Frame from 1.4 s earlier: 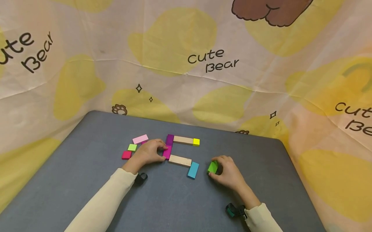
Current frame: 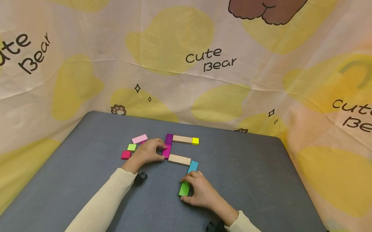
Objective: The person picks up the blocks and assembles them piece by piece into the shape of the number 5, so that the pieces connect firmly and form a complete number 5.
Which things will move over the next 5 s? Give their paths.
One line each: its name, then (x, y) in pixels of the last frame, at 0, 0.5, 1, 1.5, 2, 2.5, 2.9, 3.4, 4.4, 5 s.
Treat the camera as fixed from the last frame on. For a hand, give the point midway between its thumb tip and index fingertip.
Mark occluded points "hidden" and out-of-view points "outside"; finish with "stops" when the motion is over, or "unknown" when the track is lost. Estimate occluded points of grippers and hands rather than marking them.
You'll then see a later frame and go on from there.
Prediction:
light pink rectangular block: (139, 139) (139, 139) (139, 139) (139, 139) (139, 139) (139, 139) (140, 139) (140, 139) (140, 138) (149, 153)
left hand: (163, 154) (163, 154) (163, 154) (163, 154) (157, 146) (140, 139) (136, 140) (137, 140) (138, 140) (147, 155)
right hand: (178, 191) (181, 189) (181, 186) stops

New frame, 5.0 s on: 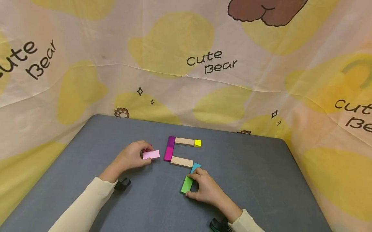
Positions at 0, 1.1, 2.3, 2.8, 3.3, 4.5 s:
light pink rectangular block: (151, 155) (168, 185) (172, 189) stops
left hand: (149, 156) (165, 186) (169, 190) (170, 189) (165, 172) (147, 148)

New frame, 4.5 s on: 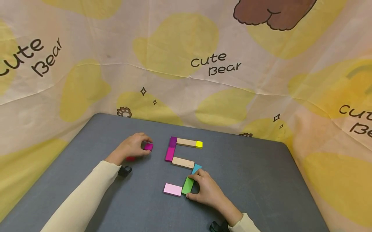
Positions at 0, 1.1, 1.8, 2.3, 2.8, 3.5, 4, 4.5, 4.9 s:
magenta square block: (149, 147) (149, 147) (148, 152) (151, 160) (153, 170) (157, 179) (159, 181) stops
left hand: (148, 148) (148, 148) (147, 153) (151, 161) (152, 171) (156, 180) (158, 182) stops

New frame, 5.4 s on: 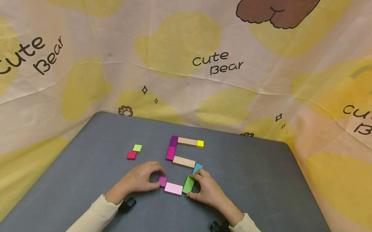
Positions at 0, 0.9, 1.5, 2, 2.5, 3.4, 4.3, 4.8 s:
red square block: (132, 155) (132, 155) (132, 155) (132, 155) (132, 155) (138, 162) (152, 171) (155, 173)
left hand: (160, 179) (146, 164) (131, 154) (128, 155) (128, 156) (133, 163) (149, 173) (151, 175)

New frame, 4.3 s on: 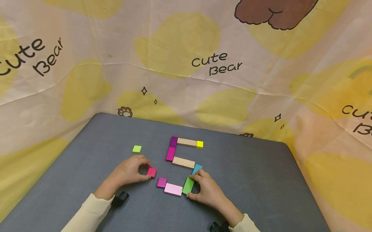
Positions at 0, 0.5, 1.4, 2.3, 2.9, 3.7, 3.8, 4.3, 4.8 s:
lime green square block: (137, 149) (137, 149) (137, 149) (137, 149) (138, 150) (145, 155) (146, 157) (149, 163) (152, 165)
left hand: (148, 174) (151, 175) (152, 173) (137, 150) (137, 150) (143, 156) (145, 158) (149, 164) (151, 166)

